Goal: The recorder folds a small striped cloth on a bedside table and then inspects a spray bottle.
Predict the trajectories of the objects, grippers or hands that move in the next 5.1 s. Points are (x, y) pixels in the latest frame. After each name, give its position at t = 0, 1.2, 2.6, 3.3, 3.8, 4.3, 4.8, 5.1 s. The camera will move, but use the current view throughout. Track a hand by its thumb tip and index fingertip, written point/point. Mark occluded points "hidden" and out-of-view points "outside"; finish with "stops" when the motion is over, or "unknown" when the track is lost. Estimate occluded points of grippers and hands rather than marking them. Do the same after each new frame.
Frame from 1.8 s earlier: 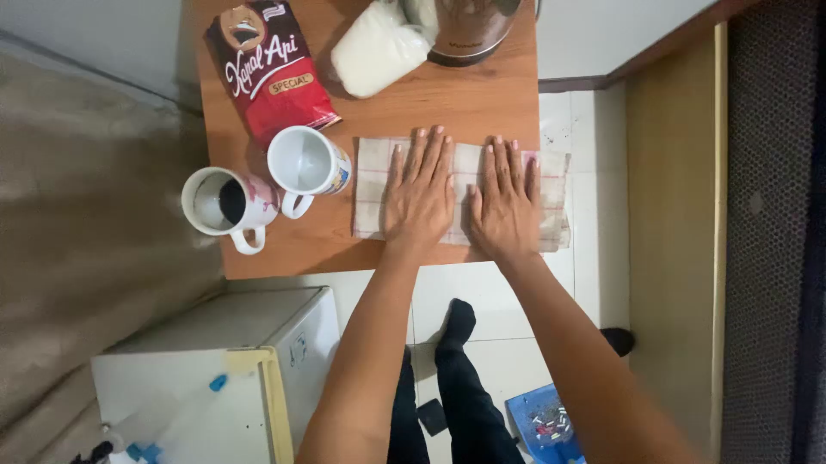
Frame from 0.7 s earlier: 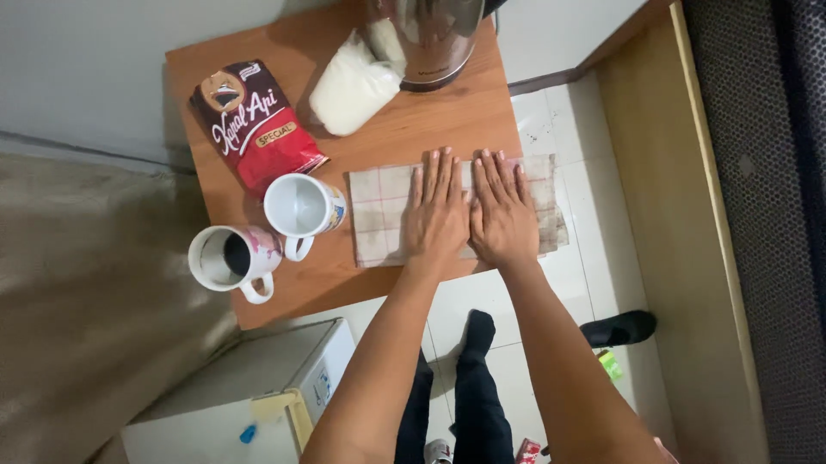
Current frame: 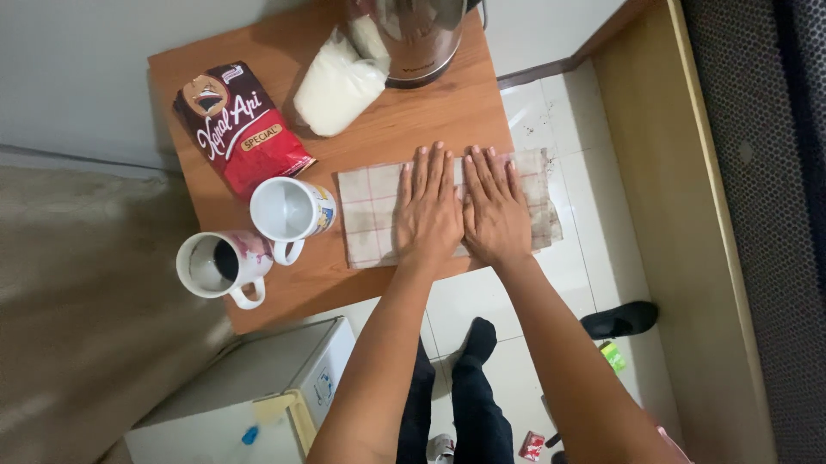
pink striped cloth: (449, 208) (453, 212) (448, 209) (449, 207) (415, 186) (405, 183) stops
left hand: (459, 193)/(445, 152) (463, 197)/(450, 155) (504, 206)/(478, 160) (493, 200)/(459, 156) (462, 182)/(445, 157) (390, 187)/(371, 168) (371, 203)/(345, 160) (395, 208)/(394, 165)
right hand: (466, 194)/(470, 155) (494, 195)/(500, 152) (539, 184)/(565, 159) (533, 203)/(538, 187) (469, 188)/(481, 165) (380, 235)/(390, 163) (412, 206)/(408, 174) (402, 211)/(408, 166)

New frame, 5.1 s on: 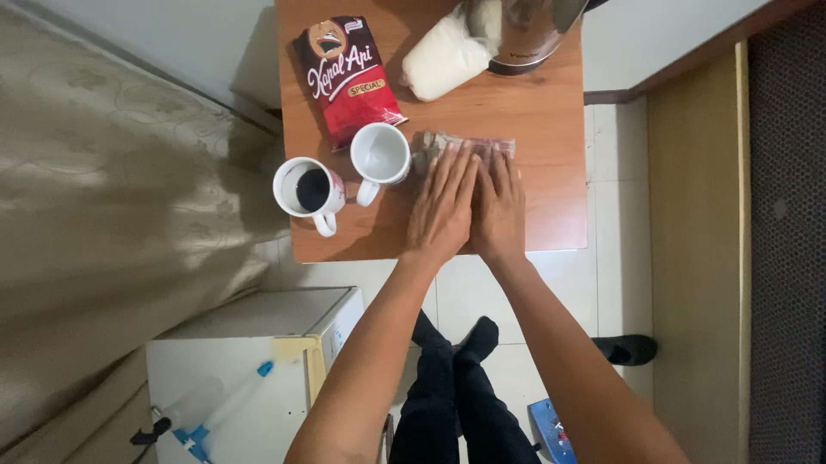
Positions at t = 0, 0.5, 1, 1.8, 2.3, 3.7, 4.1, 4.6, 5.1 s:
pink striped cloth: (470, 174) (469, 179) (472, 180) (465, 180) (465, 178) (481, 187) (471, 192) (476, 188) (528, 128)
left hand: (460, 194)/(470, 153) (466, 187)/(447, 145) (467, 189)/(448, 146) (470, 184)/(456, 147) (469, 182)/(454, 146) (479, 177)/(473, 133) (488, 158)/(511, 147) (491, 139)/(500, 134) (490, 140)/(497, 134)
right hand: (465, 198)/(482, 158) (476, 192)/(493, 154) (475, 196)/(495, 156) (472, 179)/(469, 141) (470, 180)/(469, 140) (513, 179)/(531, 163) (499, 200)/(517, 188) (511, 188)/(521, 168) (554, 160)/(550, 145)

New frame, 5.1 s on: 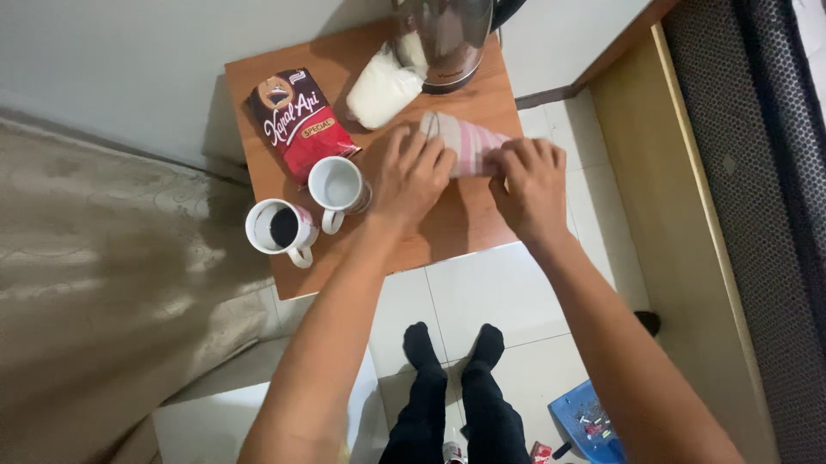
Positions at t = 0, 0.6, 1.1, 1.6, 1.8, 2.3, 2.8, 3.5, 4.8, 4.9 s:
pink striped cloth: (470, 147) (463, 202) (461, 196) (462, 183) (463, 183) (461, 184) (460, 189) (434, 201) (249, 420) (234, 433)
left hand: (440, 163)/(443, 157) (440, 246)/(437, 229) (456, 211)/(443, 171) (462, 195)/(443, 158) (466, 194)/(444, 159) (438, 198)/(401, 179) (436, 211)/(418, 195) (396, 230)/(364, 204) outside/(163, 442) outside/(153, 458)
right hand: (501, 171)/(493, 159) (478, 250)/(480, 231) (468, 204)/(484, 171) (470, 191)/(483, 158) (471, 191)/(485, 157) (485, 186)/(509, 169) (484, 197)/(498, 183) (483, 195)/(488, 150) (293, 399)/(278, 338) (277, 415)/(260, 355)

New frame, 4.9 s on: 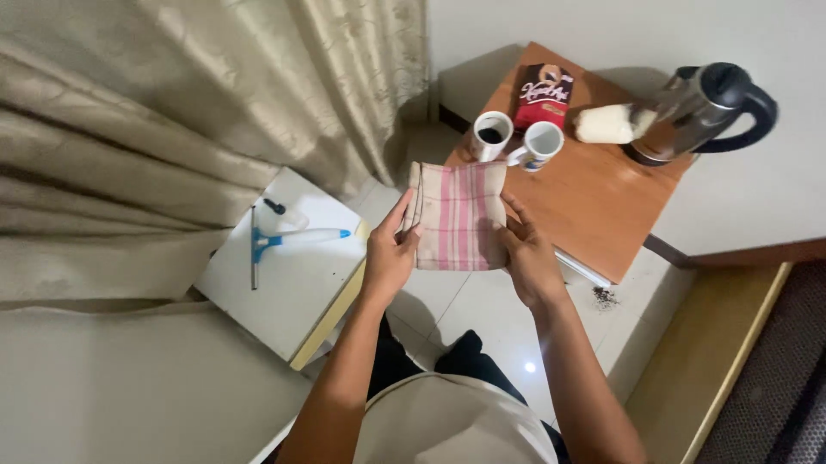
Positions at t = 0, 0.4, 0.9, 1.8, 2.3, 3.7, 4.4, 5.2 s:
pink striped cloth: (458, 215) (408, 214) (336, 224) (249, 220) (244, 217) (265, 219) (254, 206) (368, 211)
clear spray bottle with black trigger: (288, 214) (288, 214) (288, 214) (288, 214) (288, 214) (306, 201) (295, 184) (420, 202)
left hand: (420, 232)/(412, 191) (372, 230)/(361, 193) (302, 242)/(287, 211) (215, 238)/(212, 218) (218, 234)/(214, 214) (239, 235)/(236, 218) (220, 224)/(214, 206) (325, 220)/(322, 192)
right hand: (496, 224)/(500, 193) (446, 222)/(449, 191) (372, 227)/(375, 199) (285, 218)/(283, 197) (296, 209)/(300, 192) (303, 182)/(306, 197) (280, 192)/(292, 187) (400, 215)/(416, 201)

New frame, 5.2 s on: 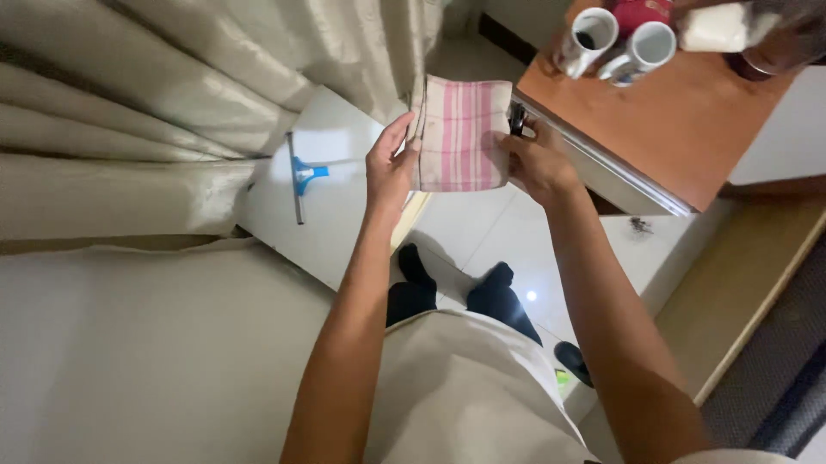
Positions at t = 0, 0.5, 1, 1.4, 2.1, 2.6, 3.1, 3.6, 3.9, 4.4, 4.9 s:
pink striped cloth: (462, 134) (512, 146) (574, 155) (617, 155) (672, 143) (675, 143) (673, 147) (632, 165) (606, 181) (615, 171) (610, 170)
clear spray bottle with black trigger: (518, 124) (570, 147) (628, 159) (669, 163) (719, 155) (724, 155) (726, 168) (719, 178) stops
left hand: (416, 145)/(411, 114) (470, 155)/(468, 118) (536, 153)/(534, 122) (581, 151)/(581, 123) (635, 142)/(642, 111) (633, 141)/(645, 114) (628, 139)/(644, 115) (586, 157)/(599, 138) (570, 175)/(581, 157) (579, 165)/(583, 140) (573, 183)/(590, 165)
right hand: (500, 137)/(510, 124) (553, 155)/(557, 144) (609, 169)/(619, 159) (650, 169)/(659, 163) (702, 164)/(706, 152) (706, 167)/(716, 149) (702, 181)/(750, 165) (660, 186)/(661, 177) (628, 201)/(629, 193) (639, 194)/(643, 185) (587, 211)/(612, 186)

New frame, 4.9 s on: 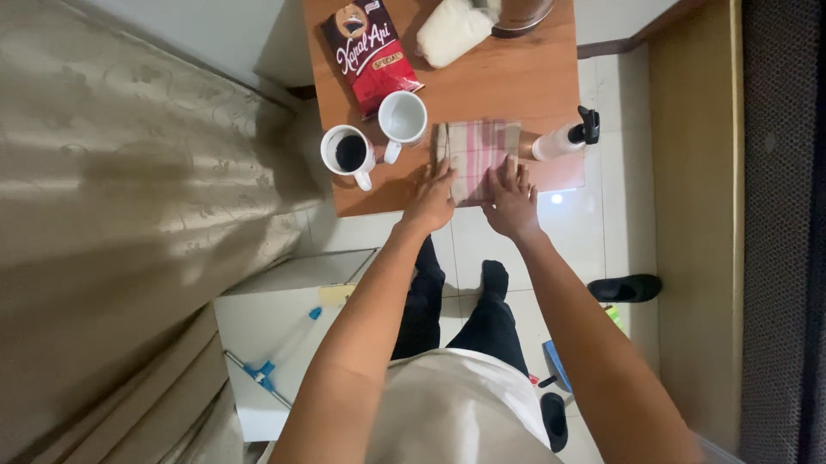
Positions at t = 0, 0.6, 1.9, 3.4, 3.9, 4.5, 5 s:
white and pink mug with dark coffee: (347, 151) (334, 148) (351, 140) (488, 81) (492, 84) (498, 80) (493, 86)
empty white mug with colorful print: (403, 117) (394, 118) (399, 116) (545, 68) (549, 69) (544, 70) (568, 65)
left hand: (451, 199)/(455, 170) (394, 153)/(375, 119) (374, 162)/(348, 113) (511, 114)/(495, 51) (504, 115)/(502, 54) (527, 100)/(500, 39) (455, 60)/(439, 33)
right hand: (485, 207)/(490, 168) (413, 149)/(419, 103) (403, 141)/(389, 90) (539, 106)/(539, 42) (542, 105)/(541, 44) (537, 115)/(534, 44) (506, 50)/(507, 31)

